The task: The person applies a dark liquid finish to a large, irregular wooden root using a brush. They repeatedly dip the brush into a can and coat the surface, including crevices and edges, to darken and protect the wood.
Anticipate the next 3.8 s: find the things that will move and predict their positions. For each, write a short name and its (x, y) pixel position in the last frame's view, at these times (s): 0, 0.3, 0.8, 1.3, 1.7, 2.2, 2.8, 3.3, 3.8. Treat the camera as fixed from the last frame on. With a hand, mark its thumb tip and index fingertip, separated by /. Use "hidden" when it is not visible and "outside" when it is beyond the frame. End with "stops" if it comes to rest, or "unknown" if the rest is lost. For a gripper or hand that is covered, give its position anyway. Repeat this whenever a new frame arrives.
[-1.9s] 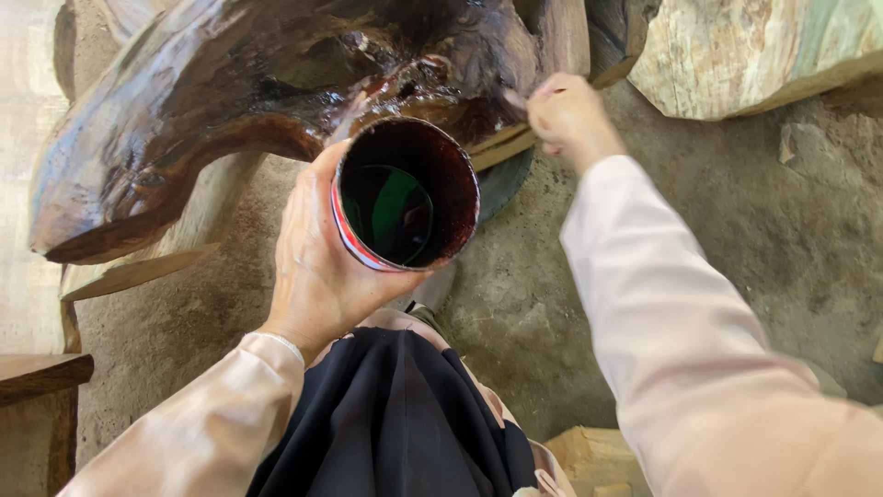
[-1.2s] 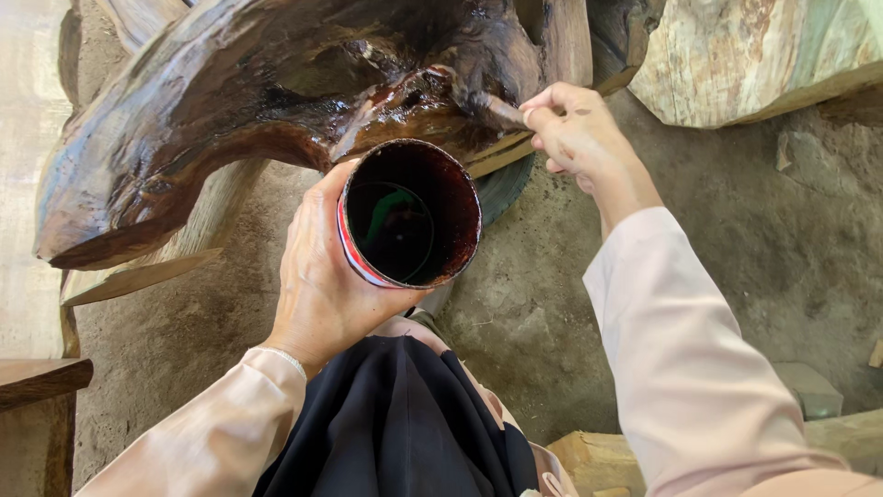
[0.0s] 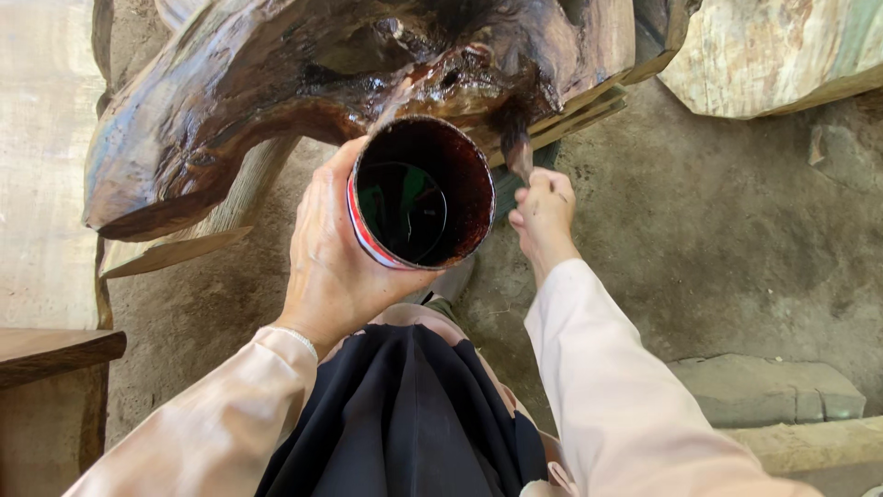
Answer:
red and white can of dark finish: (419, 193) (397, 215) (334, 250) (275, 260) (302, 279) (289, 282) (278, 273) (262, 270) (258, 262)
wooden-handled paintbrush: (520, 156) (489, 177) (518, 187) (461, 195) (442, 194) (412, 192) (540, 150) (440, 66) (444, 7)
left hand: (447, 255)/(372, 142) (427, 272)/(349, 164) (371, 315)/(281, 198) (327, 329)/(213, 214) (343, 338)/(239, 229) (331, 348)/(220, 233) (327, 332)/(213, 223) (317, 323)/(183, 226) (310, 317)/(167, 215)
right hand: (537, 169)/(533, 167) (504, 193)/(498, 186) (510, 210)/(508, 197) (481, 226)/(478, 214) (394, 250)/(392, 246) (434, 228)/(436, 216) (545, 171)/(543, 164) (481, 62)/(478, 49) outside

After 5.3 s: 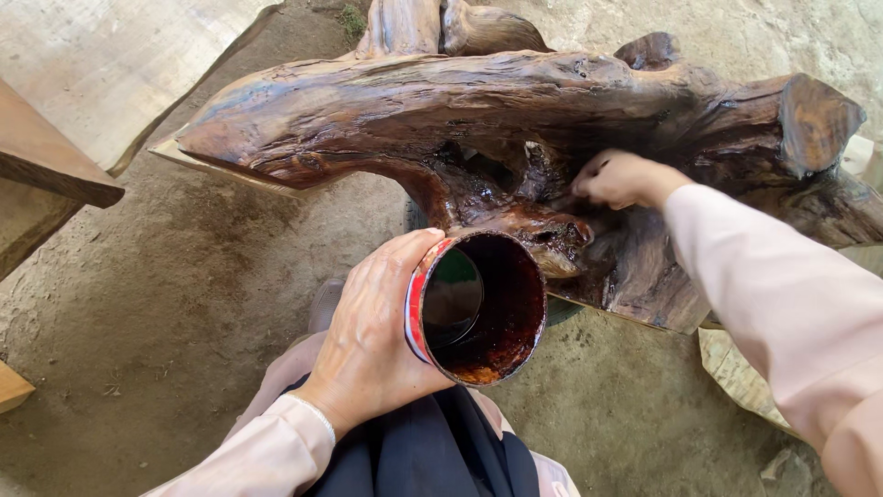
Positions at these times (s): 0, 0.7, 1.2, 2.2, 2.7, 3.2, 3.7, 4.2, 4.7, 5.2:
red and white can of dark finish: (475, 308) (507, 271) (493, 230) (491, 177) (515, 160) (549, 168) (526, 152) (478, 170) (463, 185) (463, 188)
wooden-handled paintbrush: (566, 202) (574, 195) (559, 191) (564, 194) (733, 174) (583, 193) (705, 246) (589, 182) (574, 175) (553, 173)
left hand: (476, 361)/(439, 235) (506, 331)/(469, 196) (484, 293)/(470, 151) (476, 235)/(481, 93) (484, 224)/(504, 82) (517, 229)/(551, 75) (501, 224)/(514, 73) (463, 236)/(461, 94) (443, 245)/(442, 103) (441, 247)/(443, 106)
right hand: (581, 190)/(575, 189) (584, 183)/(576, 185) (569, 185)/(565, 184) (584, 181)/(586, 188) (814, 201)/(780, 195) (612, 197)/(603, 197) (815, 262)/(760, 252) (594, 198)/(595, 180) (569, 177)/(568, 165) (549, 176)/(548, 164)

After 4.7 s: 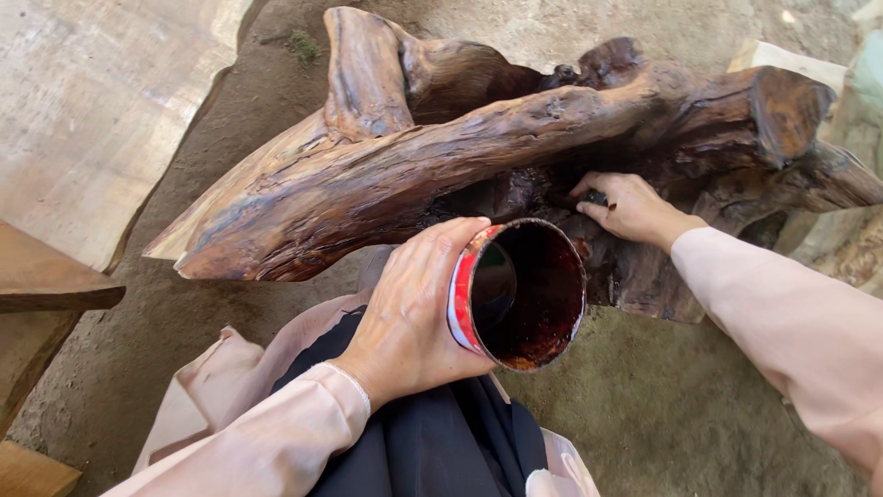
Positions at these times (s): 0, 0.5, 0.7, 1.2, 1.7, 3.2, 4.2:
red and white can of dark finish: (516, 294) (515, 295) (516, 300) (527, 316) (523, 313) (553, 301) (532, 280)
wooden-handled paintbrush: (585, 197) (563, 198) (571, 190) (575, 194) (570, 197) (578, 201) (589, 201)
left hand: (504, 347)/(483, 224) (501, 348)/(483, 224) (499, 353)/(482, 229) (506, 369)/(493, 246) (510, 367)/(487, 241) (538, 350)/(523, 226) (513, 332)/(503, 205)
right hand: (581, 202)/(577, 188) (560, 202)/(556, 189) (564, 196)/(562, 182) (577, 206)/(566, 194) (579, 211)/(570, 202) (588, 188)/(588, 184) (604, 187)/(600, 190)

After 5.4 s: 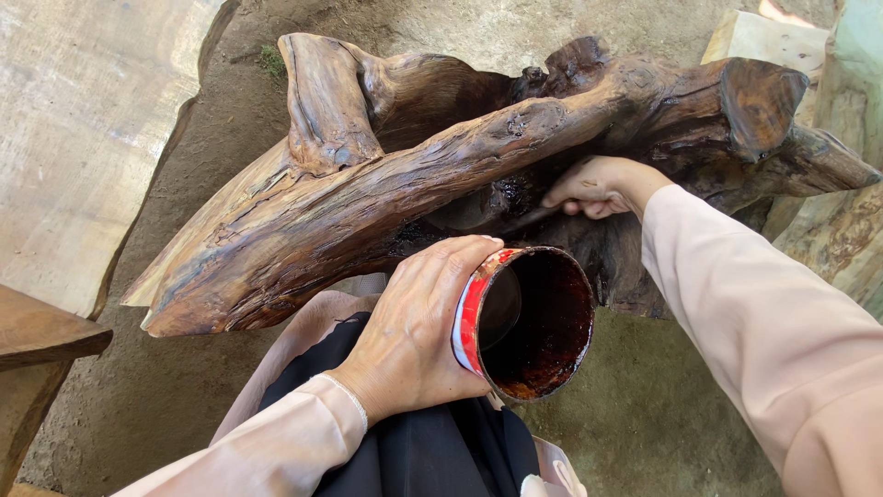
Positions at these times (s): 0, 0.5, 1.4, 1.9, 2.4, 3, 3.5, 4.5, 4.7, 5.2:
red and white can of dark finish: (523, 323) (520, 315) (504, 320) (513, 314) (509, 303) (501, 315) (508, 317) (494, 327) (501, 338) (550, 319)
wooden-handled paintbrush: (538, 214) (555, 210) (545, 213) (555, 203) hidden hidden (575, 214) (553, 191) (538, 198) (705, 255)
left hand: (504, 389)/(495, 241) (497, 369)/(493, 237) (487, 367)/(475, 241) (492, 365)/(482, 237) (490, 354)/(476, 232) (481, 365)/(467, 244) (494, 367)/(469, 246) (480, 378)/(461, 255) (486, 383)/(471, 264) (525, 379)/(519, 261)
right hand: (547, 202)/(555, 204) (570, 193)/(575, 190) (558, 199)/(556, 200) (576, 213)/(562, 202) (528, 200)/(530, 193) (533, 205)/(533, 201) (583, 210)/(576, 205) (558, 202)/(551, 193) (551, 205)/(543, 190) (754, 282)/(735, 257)

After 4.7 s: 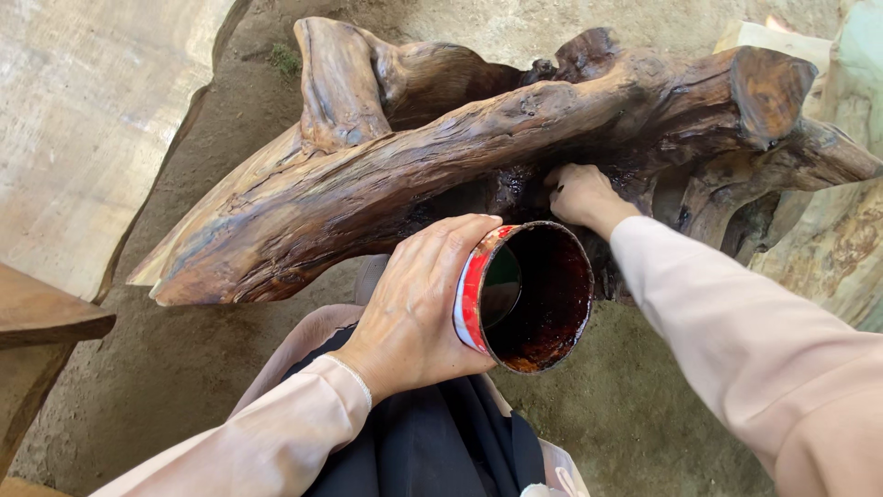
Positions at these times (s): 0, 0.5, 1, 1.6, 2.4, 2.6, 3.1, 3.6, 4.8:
red and white can of dark finish: (524, 297) (572, 281) (657, 327) (609, 306) (560, 328) (555, 331) (556, 335) (552, 327) (496, 328)
wooden-handled paintbrush: (549, 188) (721, 233) (701, 341) (713, 225) (549, 173) (549, 177) (534, 175) (545, 194) (499, 185)
left hand: (506, 346)/(496, 220) (545, 344)/(544, 219) (631, 370)/(649, 269) (601, 365)/(579, 261) (553, 372)/(518, 273) (548, 376)/(513, 276) (548, 378)/(518, 277) (540, 366)/(508, 266) (499, 369)/(443, 268)
right hand: (562, 194)/(554, 181) (772, 257)/(751, 235) (734, 356)/(715, 323) (743, 241)/(729, 223) (574, 186)/(557, 174) (578, 191)/(556, 176) (558, 185)/(530, 176) (568, 187)/(549, 185) (525, 182)/(507, 182)

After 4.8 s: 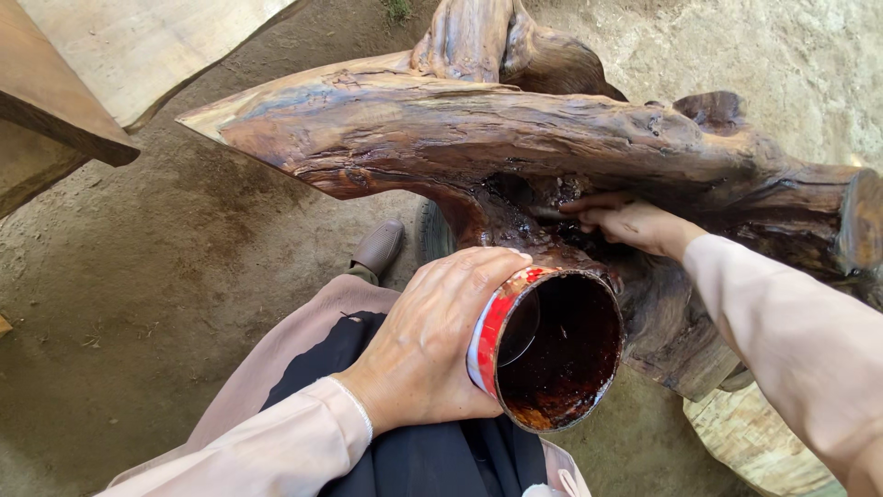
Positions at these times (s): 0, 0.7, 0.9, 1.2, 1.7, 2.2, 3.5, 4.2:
red and white can of dark finish: (546, 348) (570, 370) (572, 377) (553, 379) (539, 397) (538, 385) (636, 367) (611, 330)
wooden-handled paintbrush: (555, 213) (603, 229) (591, 239) (608, 242) (606, 237) (603, 232) (611, 246) (599, 245)
left hand: (521, 392)/(523, 258) (536, 413)/(557, 279) (539, 416)/(557, 285) (528, 422)/(539, 291) (519, 432)/(517, 307) (519, 425)/(516, 295) (596, 409)/(629, 272) (572, 371)/(612, 232)
right hand: (582, 221)/(563, 214) (620, 227)/(608, 225) (608, 233)/(602, 227) (626, 238)/(614, 230) (601, 228)/(596, 229) (628, 232)/(614, 229) (632, 242)/(618, 234) (623, 234)/(613, 231)

